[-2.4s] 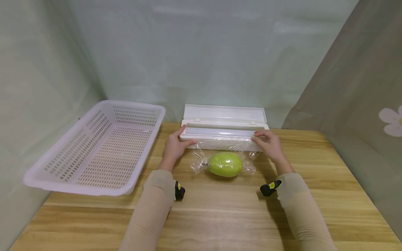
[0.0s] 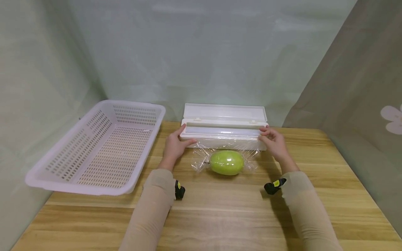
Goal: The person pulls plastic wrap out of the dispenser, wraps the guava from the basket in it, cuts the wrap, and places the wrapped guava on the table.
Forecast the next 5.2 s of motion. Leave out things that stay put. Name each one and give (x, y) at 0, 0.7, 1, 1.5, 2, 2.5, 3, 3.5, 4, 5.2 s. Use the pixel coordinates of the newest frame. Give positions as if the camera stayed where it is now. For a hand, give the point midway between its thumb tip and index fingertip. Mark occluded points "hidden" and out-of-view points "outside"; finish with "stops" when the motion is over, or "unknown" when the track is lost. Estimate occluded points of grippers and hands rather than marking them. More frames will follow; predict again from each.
left hand: (183, 131) (183, 131) (183, 131) (183, 131) (183, 131) (183, 131) (184, 131) (189, 137) (191, 138) (194, 144)
right hand: (254, 137) (256, 137) (256, 137) (256, 137) (257, 138) (260, 137) (264, 137) (256, 140) (255, 142) (259, 145)

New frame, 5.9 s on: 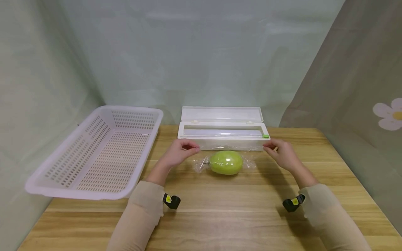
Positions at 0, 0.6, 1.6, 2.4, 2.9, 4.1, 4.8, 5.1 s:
green guava: (226, 162) (226, 162) (226, 162) (226, 162) (226, 162) (221, 161) stops
left hand: (192, 150) (188, 150) (185, 151) (184, 158) (197, 150) (218, 161) stops
right hand: (257, 147) (259, 152) (261, 158) (257, 168) (258, 165) (231, 164) (232, 158) (232, 158)

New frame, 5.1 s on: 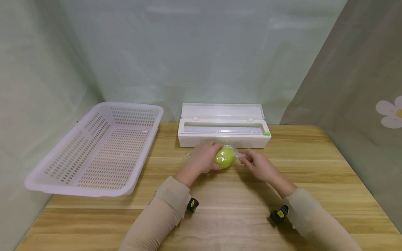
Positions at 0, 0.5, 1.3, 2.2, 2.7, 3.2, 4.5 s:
right hand: (232, 156) (231, 157) (226, 151) (232, 140) (235, 155) (228, 152) (229, 157)

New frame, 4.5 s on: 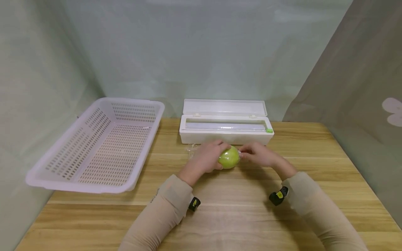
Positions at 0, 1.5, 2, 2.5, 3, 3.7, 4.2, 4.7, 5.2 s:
left hand: (220, 158) (218, 156) (219, 158) (218, 159) (218, 158) (210, 152) (201, 154) (196, 159) (200, 159)
right hand: (231, 155) (232, 154) (233, 160) (232, 160) (232, 155) (217, 154) stops

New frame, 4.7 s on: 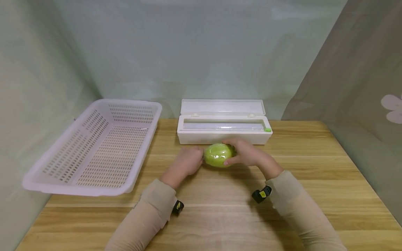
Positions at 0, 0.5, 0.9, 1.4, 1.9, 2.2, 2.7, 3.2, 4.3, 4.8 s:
left hand: (195, 160) (198, 159) (200, 154) (199, 162) (196, 164) (198, 164) (191, 164) (193, 162) (195, 153) (198, 150)

